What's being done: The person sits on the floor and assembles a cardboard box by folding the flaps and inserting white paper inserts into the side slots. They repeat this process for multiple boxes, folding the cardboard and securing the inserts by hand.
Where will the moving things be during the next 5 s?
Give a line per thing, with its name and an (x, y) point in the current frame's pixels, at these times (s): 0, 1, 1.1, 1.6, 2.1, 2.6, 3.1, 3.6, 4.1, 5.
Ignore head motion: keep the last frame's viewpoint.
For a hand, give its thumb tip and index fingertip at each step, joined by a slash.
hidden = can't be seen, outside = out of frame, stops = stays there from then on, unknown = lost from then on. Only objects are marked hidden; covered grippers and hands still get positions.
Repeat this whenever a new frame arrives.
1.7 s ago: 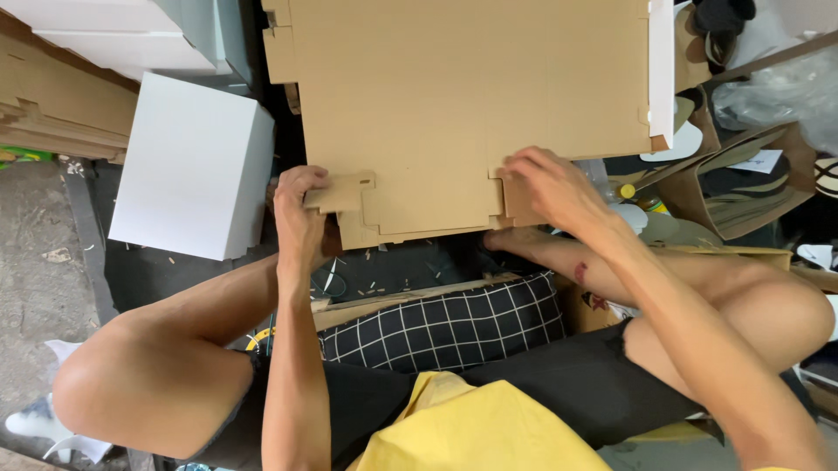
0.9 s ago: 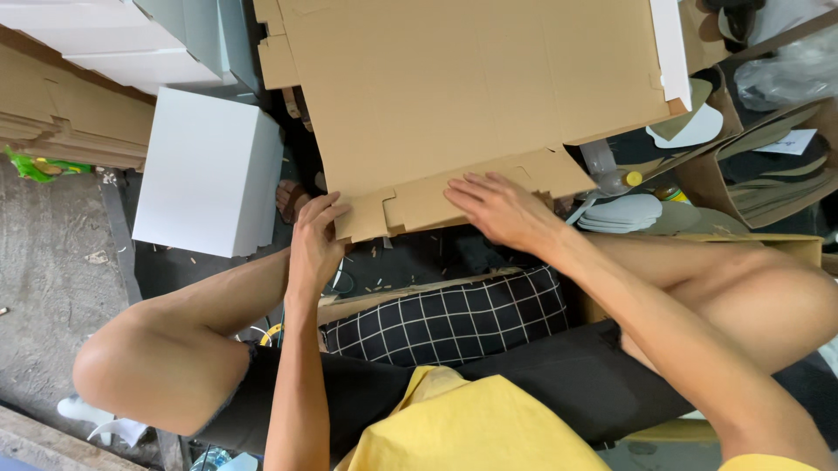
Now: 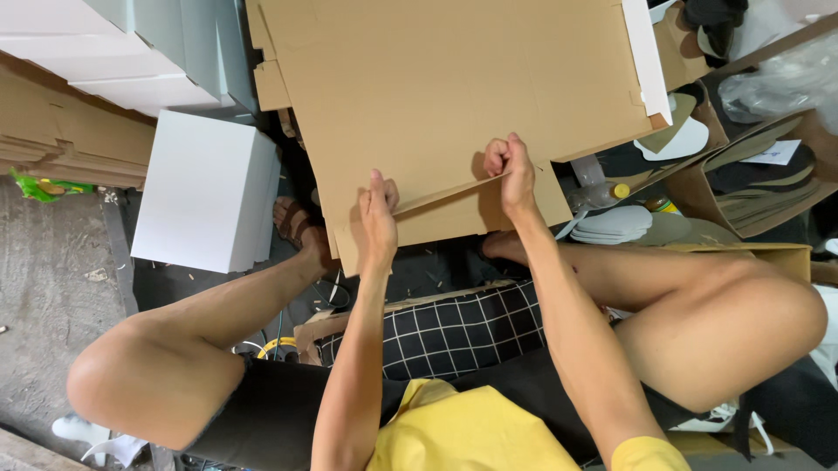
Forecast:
brown and white folding cardboard box: (439, 85) (442, 104) (442, 104) (437, 111) (445, 109) (441, 106) (438, 101) (451, 113) (446, 117) (451, 108)
left hand: (375, 172)/(389, 208) (373, 114)/(356, 80) (372, 111)/(355, 78) (380, 125)/(364, 96) (332, 82)/(307, 51) (322, 70)/(326, 71) (299, 73)/(248, 38) (299, 72)/(258, 25) (309, 64)/outside (285, 110)/(284, 91)
right hand: (514, 136)/(503, 168) (375, 16)/outside (367, 3)/outside (404, 93)/(373, 70) (449, 35)/outside (475, 23)/(450, 21) outside (506, 62)/(478, 40) (491, 83)/(475, 40) (433, 148)/(427, 118)

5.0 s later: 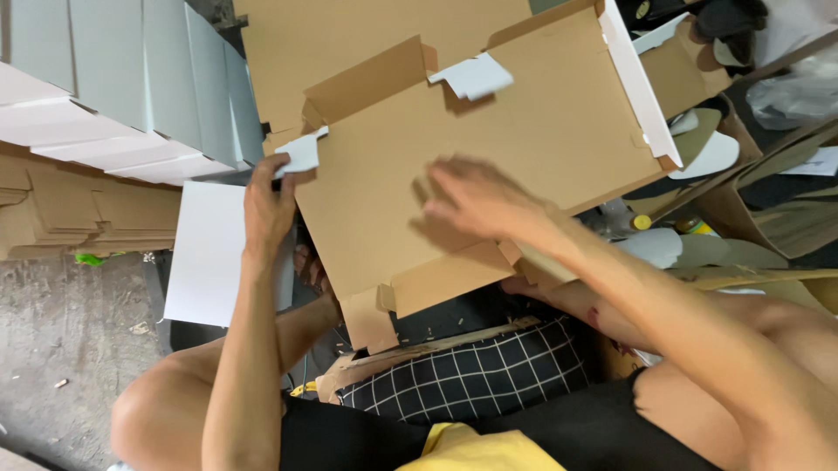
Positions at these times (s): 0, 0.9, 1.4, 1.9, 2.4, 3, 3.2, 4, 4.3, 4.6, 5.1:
brown and white folding cardboard box: (452, 157) (403, 113) (405, 112) (410, 142) (411, 150) (413, 162) (429, 156) (430, 156) (435, 151) (442, 152) (428, 165)
left hand: (292, 178)/(290, 161) (305, 212)/(305, 194) (332, 263)/(274, 218) (403, 301)/(403, 285) (355, 289)/(351, 291) (343, 277)/(336, 278) (377, 263)/(378, 267) (373, 267)/(384, 256) (380, 264)/(386, 259) (382, 262)/(394, 255) (387, 261)/(395, 261)
right hand: (433, 207)/(427, 174) (549, 184)/(526, 146) (519, 201)/(548, 154) (497, 272)/(493, 272) (490, 242)/(475, 234) (455, 273)/(450, 280) (452, 272)/(453, 276) (541, 225)/(510, 213) (510, 205)/(508, 202) (463, 229)/(467, 228) (437, 247)/(439, 253)

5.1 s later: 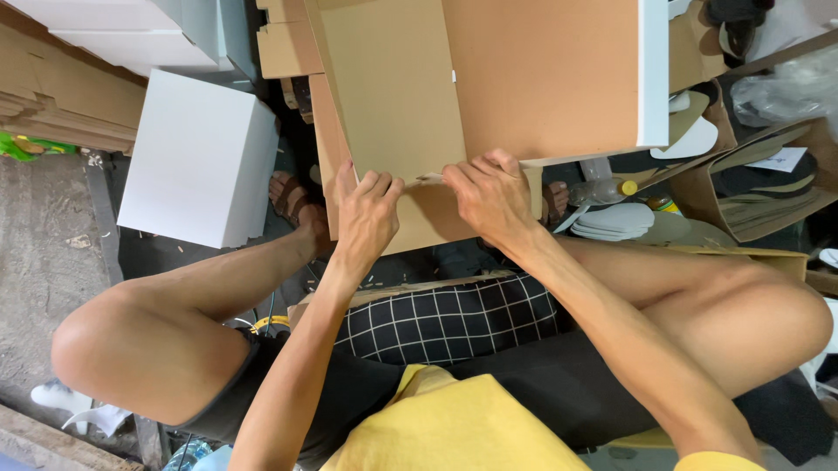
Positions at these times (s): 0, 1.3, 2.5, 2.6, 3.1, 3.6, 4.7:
brown and white folding cardboard box: (452, 85) (437, 98) (436, 92) (434, 89) (422, 89) (430, 90) (432, 100)
left hand: (389, 188)/(397, 190) (427, 193)/(431, 198) (489, 179)/(502, 180) (485, 183)/(498, 183) (478, 178)/(480, 182) (495, 184)/(491, 187) (511, 189)/(522, 173)
right hand: (449, 175)/(450, 183) (454, 189)/(460, 189) (511, 195)/(511, 177) (510, 194)/(507, 178) (514, 197)/(515, 176) (517, 183)/(517, 165) (517, 184)/(524, 167)

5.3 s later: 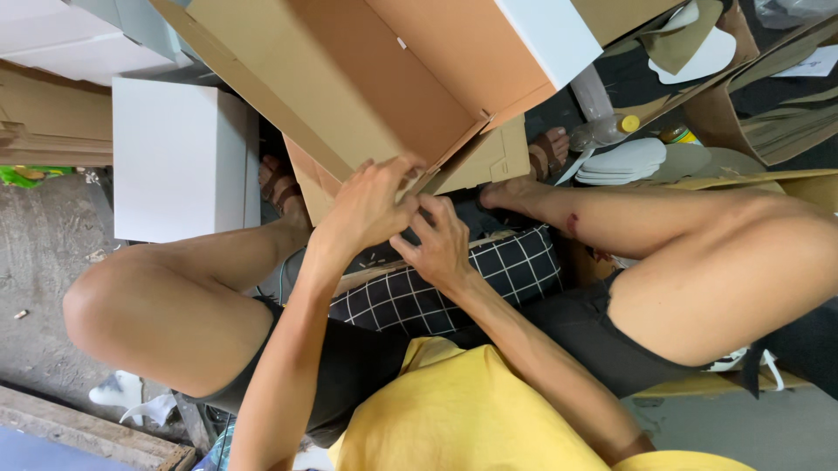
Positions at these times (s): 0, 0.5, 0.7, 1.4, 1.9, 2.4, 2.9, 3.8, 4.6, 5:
brown and white folding cardboard box: (380, 72) (375, 77) (370, 72) (349, 80) (318, 80) (315, 77) (310, 61) (328, 54) (329, 60) (336, 50)
left hand: (419, 196)/(424, 169) (392, 212)/(400, 202) (389, 212)/(398, 200) (384, 208)/(397, 197) (395, 200)/(407, 184) (402, 198)/(405, 168) (456, 122)/(428, 76) (434, 58)/(433, 25) (431, 58)/(434, 34) (446, 57)/(435, 22)
right hand: (395, 221)/(403, 218) (416, 218)/(424, 225) (418, 216)/(425, 223) (405, 206)/(412, 207) (409, 190)/(425, 165) (407, 207)/(415, 157) (452, 26)/outside (478, 21)/(439, 14) (491, 22)/(453, 18) (476, 1)/outside

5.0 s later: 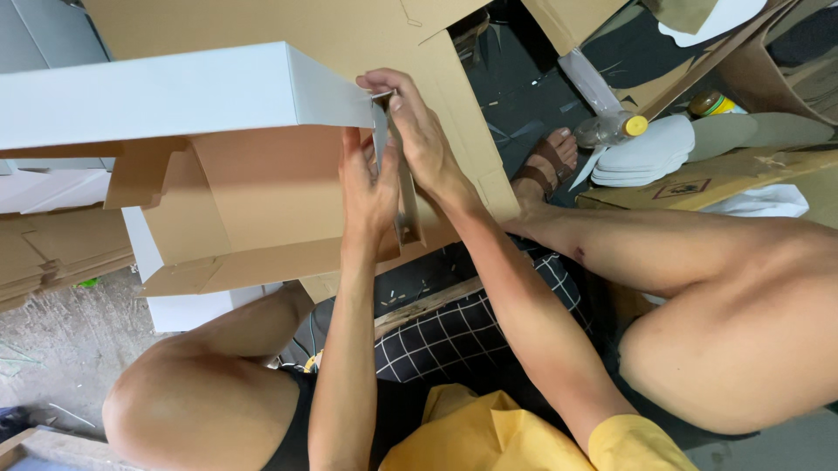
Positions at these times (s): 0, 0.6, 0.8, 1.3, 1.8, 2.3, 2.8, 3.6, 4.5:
brown and white folding cardboard box: (268, 177) (269, 188) (271, 177) (264, 172) (256, 178) (255, 181) (254, 183) (254, 201) (235, 205)
left hand: (389, 139)/(370, 102) (389, 139)/(370, 105) (392, 139)/(372, 102) (377, 137)/(372, 94) (379, 142)/(376, 105) (378, 144)/(378, 106) (376, 145)/(376, 106) (389, 257)/(397, 241) (314, 143)/(318, 124)
right hand: (394, 95)/(364, 85) (390, 99)/(372, 105) (393, 100)/(376, 105) (376, 99)/(384, 48) (414, 188)/(401, 148) (404, 254)/(411, 201) (369, 268)/(391, 197) (393, 242)/(397, 226) (360, 150)/(346, 131)

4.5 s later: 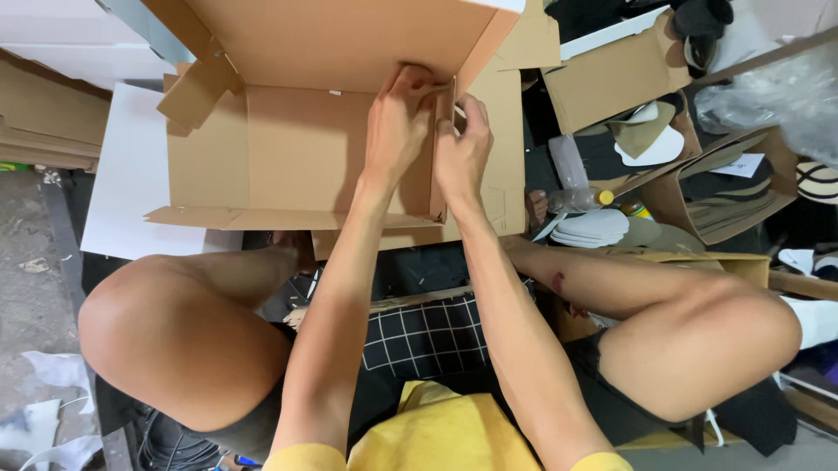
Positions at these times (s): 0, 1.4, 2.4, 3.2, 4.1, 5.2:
brown and white folding cardboard box: (321, 124) (434, 91) (433, 105) (431, 106) (416, 97) (448, 101)
left hand: (426, 99)/(435, 86) (365, 219)/(365, 208) (383, 168)/(382, 154) (395, 188)/(384, 138) (413, 157)/(412, 162) (428, 163)/(429, 159)
right hand: (452, 122)/(448, 103) (402, 234)/(402, 224) (517, 208)/(500, 203) (533, 166)/(524, 170) (450, 163)/(456, 169) (472, 161)/(472, 163)

